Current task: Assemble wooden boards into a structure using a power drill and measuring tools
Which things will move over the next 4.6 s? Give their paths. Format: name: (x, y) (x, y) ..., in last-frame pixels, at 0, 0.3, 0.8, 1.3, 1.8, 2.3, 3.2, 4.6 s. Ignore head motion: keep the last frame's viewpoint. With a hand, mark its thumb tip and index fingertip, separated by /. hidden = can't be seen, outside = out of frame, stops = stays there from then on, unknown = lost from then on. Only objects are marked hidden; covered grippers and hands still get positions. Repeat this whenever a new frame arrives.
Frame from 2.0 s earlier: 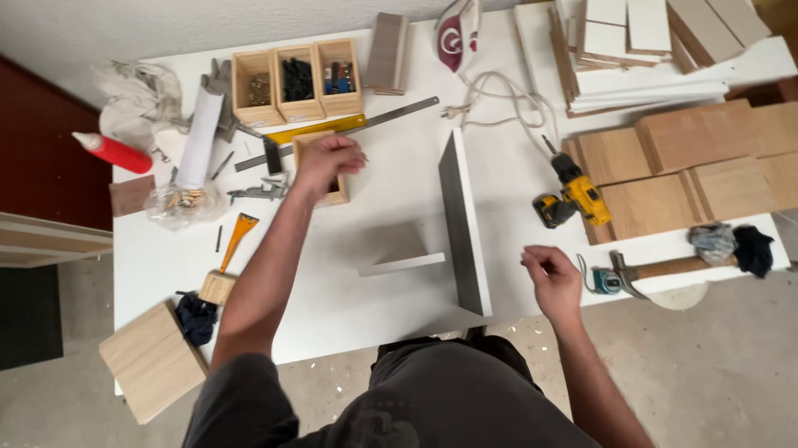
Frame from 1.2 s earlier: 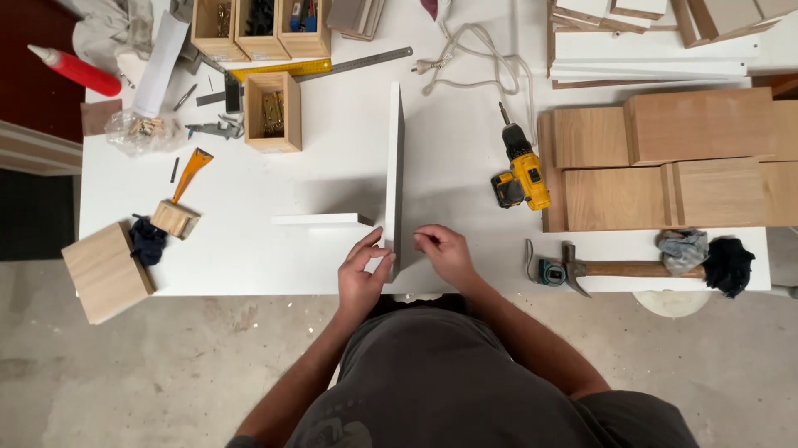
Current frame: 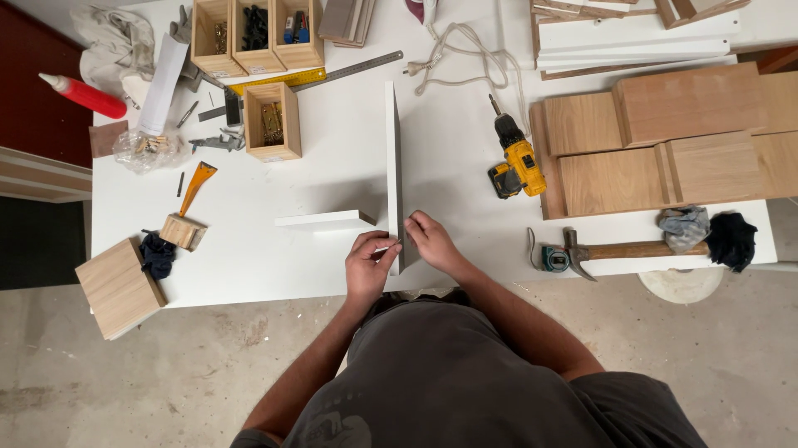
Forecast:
yellow cordless drill: (519, 162) (519, 162) (519, 162) (519, 162) (519, 162) (519, 162) (488, 241) (483, 233)
left hand: (398, 245)/(392, 240) (390, 243)/(388, 238) (406, 253)/(398, 243) (394, 255)/(382, 237) (393, 255)/(382, 236) (378, 246)/(354, 218) (357, 237)/(355, 227) (382, 239)/(370, 225)
right hand: (407, 220)/(408, 234) (414, 227)/(415, 231) (418, 246)/(418, 240) (411, 231)/(411, 230) (405, 230)/(407, 229) (493, 187)/(526, 194) (466, 253)/(479, 269) (457, 246)/(474, 264)

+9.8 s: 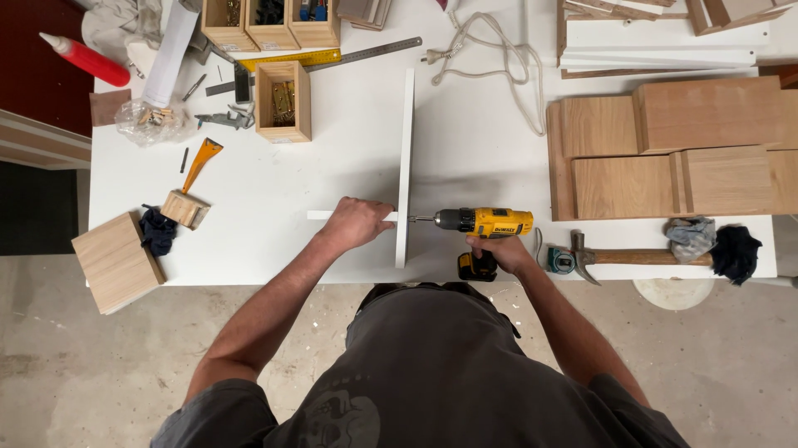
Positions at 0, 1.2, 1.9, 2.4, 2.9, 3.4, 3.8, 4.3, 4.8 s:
left hand: (391, 226)/(389, 215) (391, 225)/(389, 215) (388, 219)/(391, 216) (390, 218)/(404, 214) stops
right hand: (464, 238)/(479, 256) (465, 237)/(480, 255) (465, 239)/(478, 257) (478, 241)/(486, 232) (463, 224)/(474, 210) (498, 242)/(502, 204) (480, 230)/(487, 193) (464, 202)/(485, 203) (476, 202)/(461, 206)

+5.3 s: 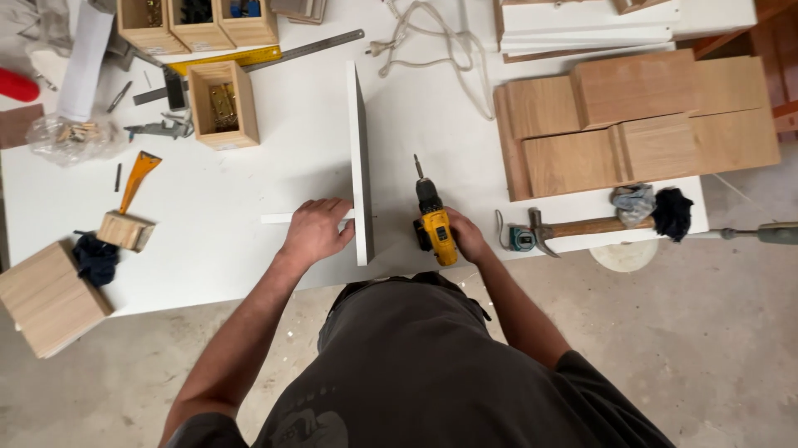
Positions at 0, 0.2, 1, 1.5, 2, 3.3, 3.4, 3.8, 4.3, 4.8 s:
yellow cordless drill: (435, 228) (433, 228) (458, 215) (456, 219) (448, 216) (446, 216) stops
left hand: (350, 222)/(349, 207) (352, 221)/(350, 211) (344, 221)/(344, 213) (283, 236)/(268, 195) (306, 211)/(311, 210) stops
right hand: (447, 210)/(432, 213) (435, 255)/(433, 210) (436, 214)/(442, 228) (434, 229)/(445, 232) (429, 225)/(436, 224) (426, 226)/(432, 227) stops

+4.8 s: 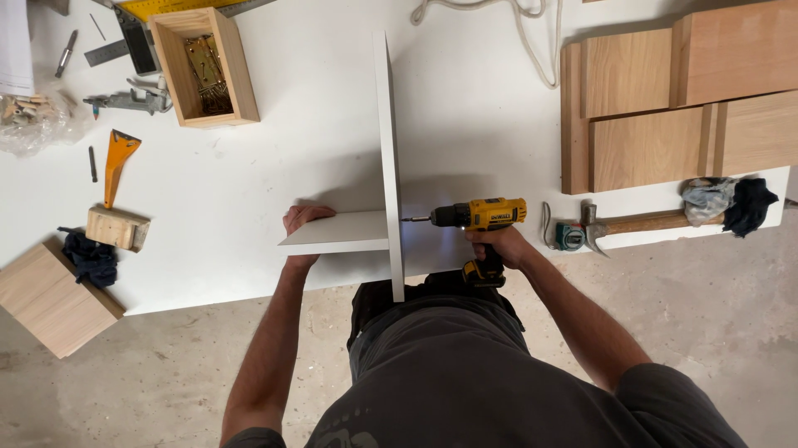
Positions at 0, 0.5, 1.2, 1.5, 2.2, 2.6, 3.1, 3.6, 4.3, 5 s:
yellow cordless drill: (487, 221) (487, 221) (486, 222) (485, 222) (514, 249) (512, 251) (510, 243) (510, 247) (524, 194) (524, 195)
long dark gray board with white edges: (390, 165) (390, 165) (390, 165) (390, 165) (390, 165) (390, 165) (390, 165) (390, 165) (418, 169) (425, 163)
short light gray board with white edge: (337, 233) (337, 233) (336, 232) (335, 232) (338, 244) (334, 246) (332, 245) (332, 246) (375, 243) (408, 222)
left hand: (331, 220)/(334, 218) (330, 220)/(333, 218) (330, 219)/(333, 217) (329, 219)/(333, 218) (336, 262)/(322, 234) (383, 247)/(382, 234) (382, 246)/(379, 236) (383, 248)/(380, 236) (418, 250)/(436, 238) (387, 256)/(395, 238)
right hand: (463, 236)/(472, 235) (462, 235)/(471, 237) (461, 235)/(471, 240) (460, 236)/(471, 240) (479, 264)/(502, 283) (479, 265)/(503, 288) (479, 257)/(504, 276) (480, 259)/(503, 276) (506, 197)/(510, 190) (433, 249)/(444, 236)

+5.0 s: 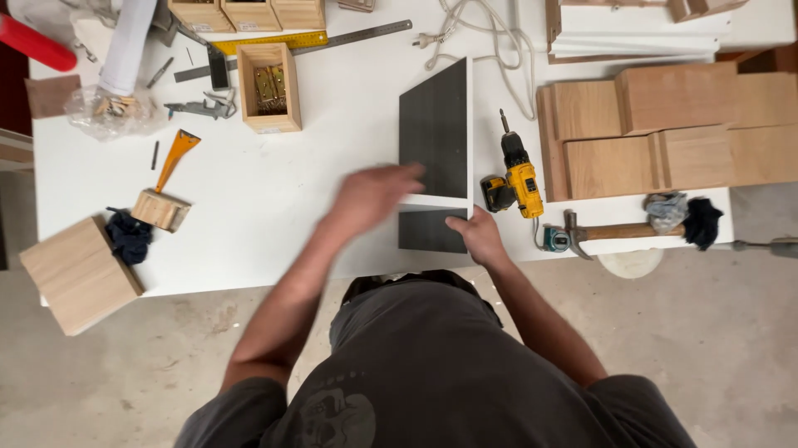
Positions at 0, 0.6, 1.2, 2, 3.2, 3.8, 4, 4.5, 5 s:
long dark gray board with white edges: (436, 156) (414, 99) (363, 116) (378, 139) (372, 175) (375, 172) (375, 172) (385, 161) (355, 166)
short light gray board with white edge: (421, 202) (362, 227) (397, 202) (381, 213) (384, 213) (390, 221) (390, 221) (379, 218) (312, 227)
left hand: (414, 185)/(421, 173) (319, 190)/(323, 176) (349, 224)/(325, 204) (345, 226)/(332, 198) (342, 225)/(339, 214) (317, 249)/(308, 214) (312, 242)/(306, 211) (340, 227)/(340, 217) (297, 233)/(294, 225)
right hand: (444, 218)/(451, 212) (416, 234)/(418, 222) (432, 191)/(420, 184) (423, 153)/(426, 159) (405, 167)/(422, 181) (446, 235)/(447, 214) (444, 231)/(444, 212) (405, 217)/(412, 205) (477, 213)/(513, 207)

